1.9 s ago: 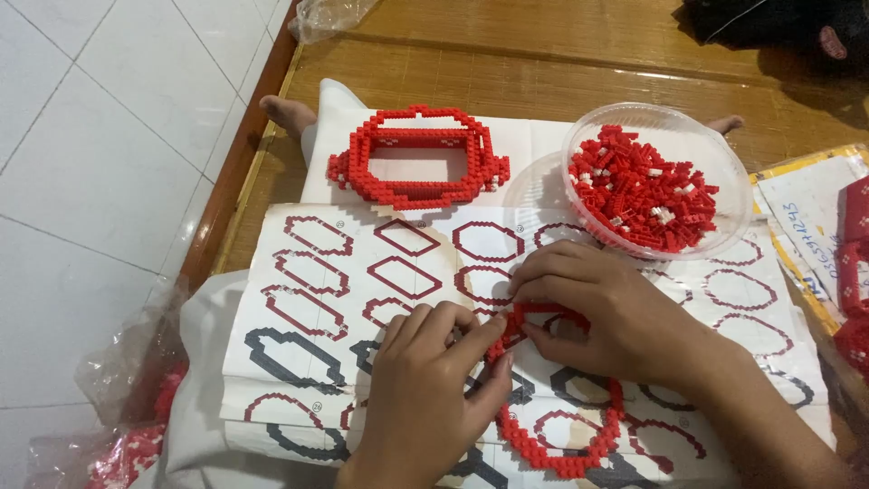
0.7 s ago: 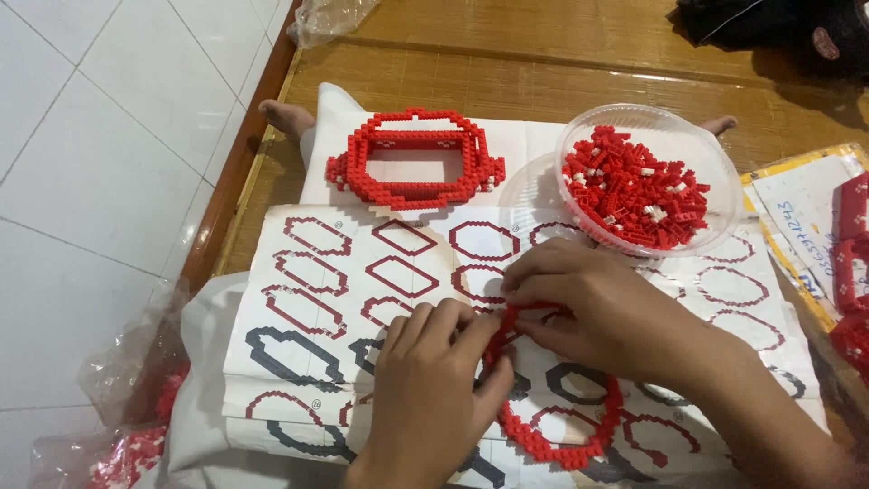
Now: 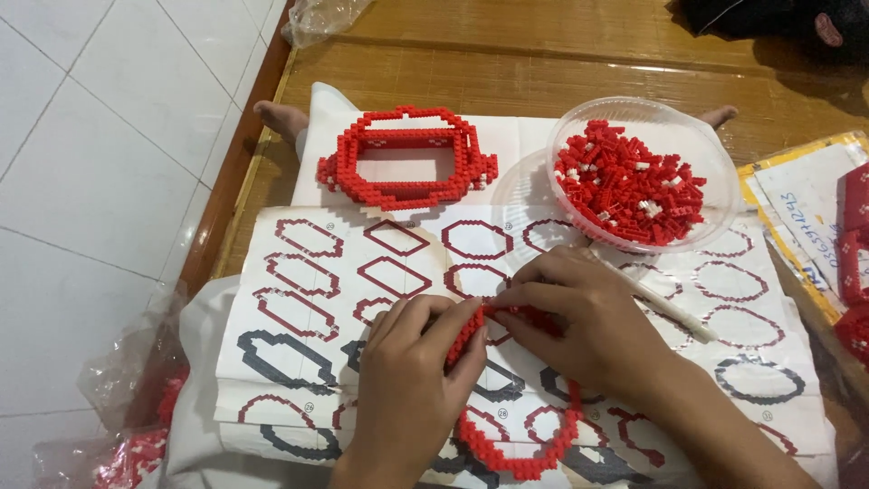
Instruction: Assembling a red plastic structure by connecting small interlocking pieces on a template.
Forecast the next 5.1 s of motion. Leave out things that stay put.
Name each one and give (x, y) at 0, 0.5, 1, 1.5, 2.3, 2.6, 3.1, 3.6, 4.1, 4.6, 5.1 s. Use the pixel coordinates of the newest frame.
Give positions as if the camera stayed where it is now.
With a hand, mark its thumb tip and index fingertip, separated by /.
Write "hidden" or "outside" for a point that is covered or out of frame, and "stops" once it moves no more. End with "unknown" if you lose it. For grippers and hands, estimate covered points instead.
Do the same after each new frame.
red brick ring: (513, 388) (511, 389) (508, 387) (508, 387) (509, 387) (513, 389) (510, 368) stops
small white plastic hammer: (641, 292) (641, 292) (641, 292) (641, 292) (641, 292) (641, 292) (626, 304) (553, 303) (584, 299) (607, 310) (557, 301)
left hand: (478, 332)/(478, 300) (477, 330)/(477, 296) (476, 330)/(478, 297) (476, 329)/(481, 299) (481, 330)/(480, 301) (491, 344)/(477, 337) (459, 341)/(495, 279) (464, 330)/(476, 307) (468, 343)/(478, 310) (467, 351)/(474, 308) (473, 362)/(472, 311)
right hand: (494, 313)/(491, 304) (492, 313)/(491, 305) (493, 312)/(490, 303) (493, 311)/(490, 302) (494, 313)/(491, 305) (507, 321)/(496, 307) (641, 321)/(618, 280) (556, 302)/(521, 283) (617, 320)/(550, 288) (654, 328)/(583, 298) (569, 308)/(523, 280)

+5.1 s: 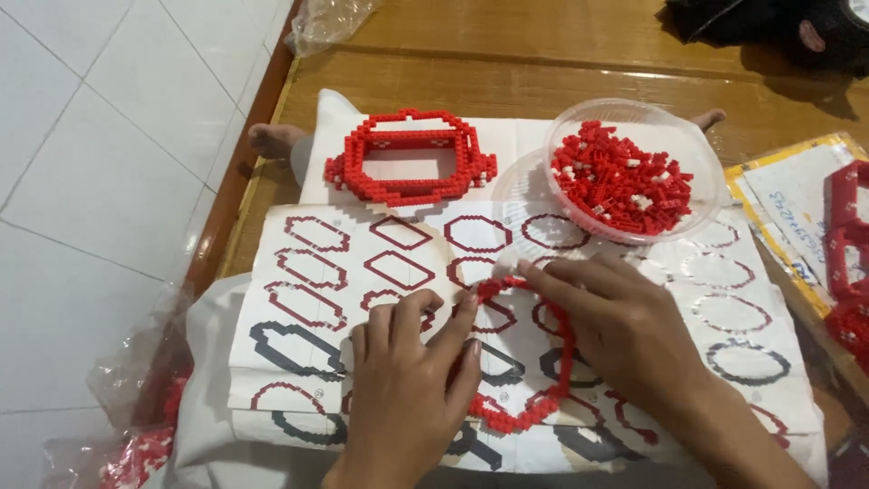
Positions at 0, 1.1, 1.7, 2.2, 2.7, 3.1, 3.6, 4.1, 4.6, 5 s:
small white plastic hammer: (553, 288) (550, 281) (548, 265) (549, 264) (548, 264) (548, 263) (559, 254) (583, 254) stops
left hand: (474, 348)/(472, 299) (471, 347)/(470, 293) (439, 288)/(440, 273) (440, 250)/(436, 268) (435, 255)/(434, 267) (441, 255)/(434, 267) (449, 253)/(432, 269) (454, 261)/(446, 276) (499, 290)/(496, 279) (485, 296)/(484, 285)
right hand: (564, 295)/(520, 269) (561, 292)/(531, 271) (565, 283)/(539, 260) (565, 286)/(542, 260) (563, 286)/(539, 263) (563, 287)/(538, 262) (569, 278)/(555, 256) (584, 262)/(588, 261) (617, 198)/(584, 191) (614, 186)/(605, 180)

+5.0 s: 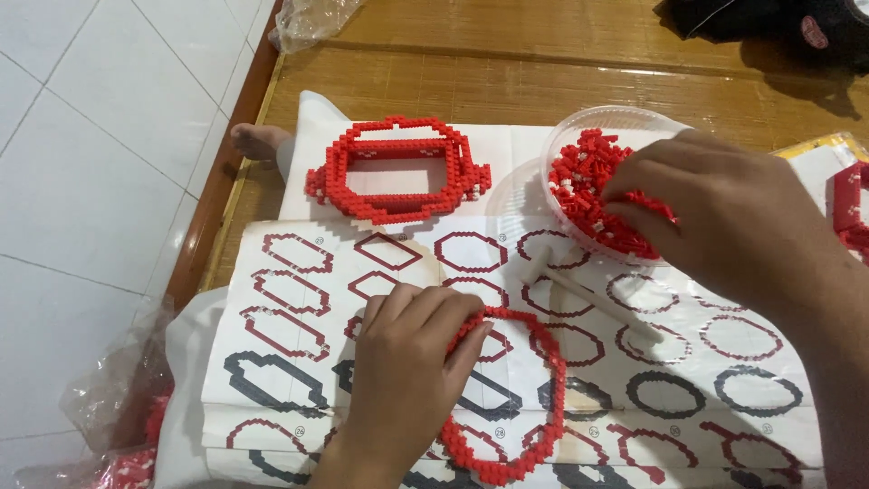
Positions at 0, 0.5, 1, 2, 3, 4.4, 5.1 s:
red brick ring: (500, 394) (500, 393) (500, 392) (483, 397) (442, 343) stops
small red brick: hidden (664, 303) (636, 330) (531, 320) (508, 317) (504, 324) hidden
left hand: (482, 327)/(480, 315) (481, 327)/(492, 308) (483, 323)/(482, 320) (474, 330)/(479, 327) (453, 330)/(492, 312) stops
right hand: (621, 206)/(611, 200) (675, 303)/(676, 292) (630, 341)/(642, 330) (545, 339)/(540, 325) (518, 332)/(503, 312) (518, 338)/(500, 312) (533, 345)/(502, 321)

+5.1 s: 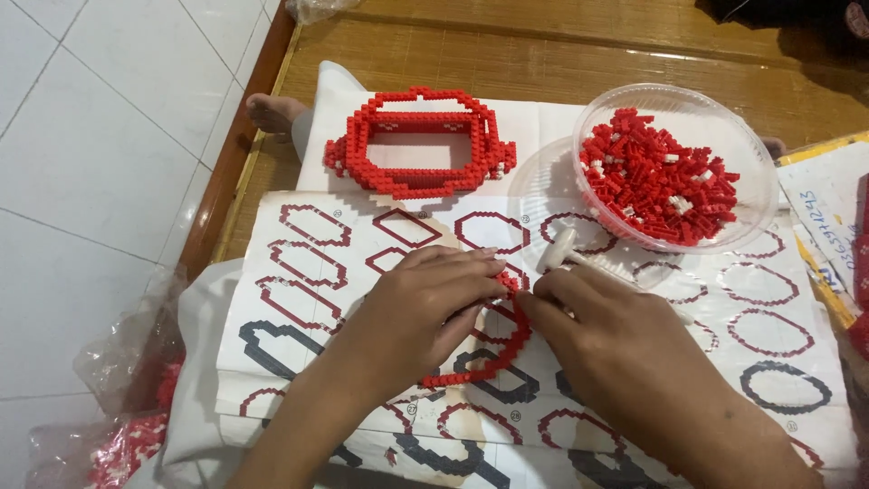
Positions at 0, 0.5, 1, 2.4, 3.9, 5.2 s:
small red brick: hidden hidden (525, 312) (530, 310) (538, 301) (554, 321)
left hand: (479, 312)/(507, 285) (476, 315)/(505, 288) (348, 335)/(354, 289) (353, 361)/(358, 301) (373, 353)/(376, 309) (479, 352)/(476, 306)
right hand: (555, 331)/(524, 305) (547, 323)/(514, 304) (540, 326)/(523, 302) (543, 327)/(533, 302) (546, 326)/(540, 298) (572, 346)/(554, 315)

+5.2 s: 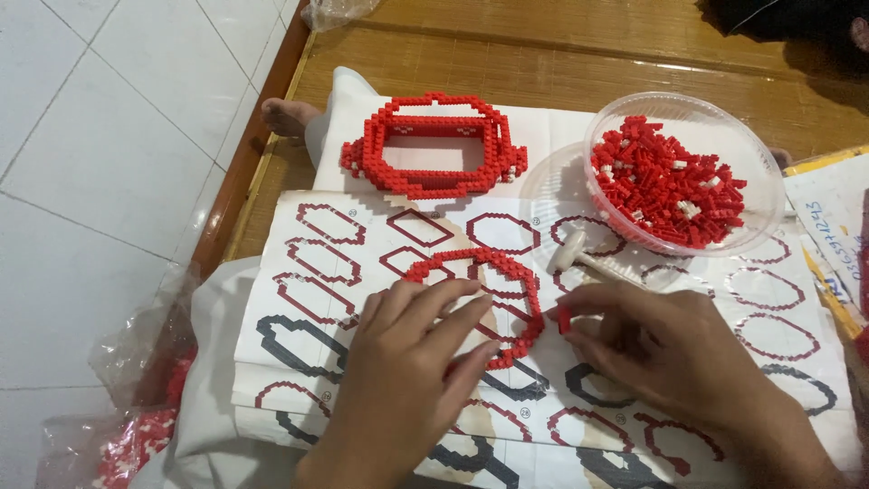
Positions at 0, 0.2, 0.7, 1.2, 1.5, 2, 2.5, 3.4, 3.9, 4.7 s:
red brick ring: (470, 310) (467, 311) (481, 343) (491, 350) (489, 350) (459, 320) (432, 327) (454, 309) stops
small red brick: (563, 319) (554, 304) (558, 298) (558, 297) (559, 295) (561, 299) (559, 302) (543, 312) stops
left hand: (492, 345)/(490, 301) (535, 355)/(518, 307) (508, 404)/(507, 392) (509, 391)/(515, 403) (509, 379)/(511, 404) (475, 377)/(479, 364) (438, 384)/(445, 381) (517, 351)/(521, 325) (516, 352)/(526, 328) (517, 352)/(520, 341)
right hand: (581, 344)/(564, 313) (569, 327)/(555, 297) (565, 324)/(559, 291) (570, 322)/(559, 286) (566, 318)/(561, 291) (568, 323)/(561, 292) (566, 327)/(559, 303) (555, 325)/(542, 304) (553, 332)/(539, 305) (547, 330)/(538, 306)

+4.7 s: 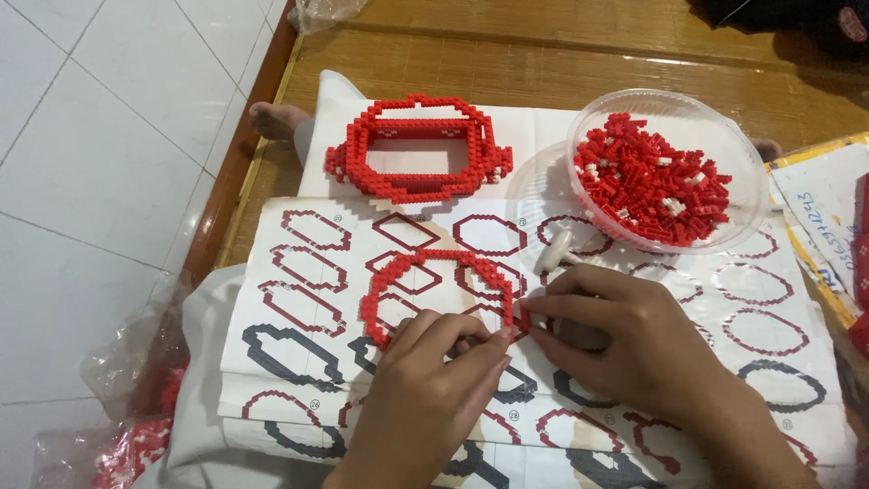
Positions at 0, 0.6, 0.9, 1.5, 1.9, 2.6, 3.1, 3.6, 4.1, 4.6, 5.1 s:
left hand: (500, 356)/(503, 345) (504, 356)/(507, 345) (501, 358)/(506, 348) (502, 360)/(505, 350) (502, 360)/(507, 343) (503, 357)/(505, 351) (502, 358)/(505, 348) (495, 364)/(505, 346) (483, 374)/(498, 325) (481, 373)/(499, 316) (481, 374)/(498, 334)
right hand: (531, 333)/(522, 309) (529, 331)/(520, 313) (527, 337)/(516, 310) (530, 328)/(517, 306) (530, 327)/(519, 306) (531, 327)/(518, 306) (532, 325)/(520, 307) (532, 324)/(526, 312) (536, 325)/(523, 315) (538, 325)/(522, 314) (546, 335)/(533, 331)

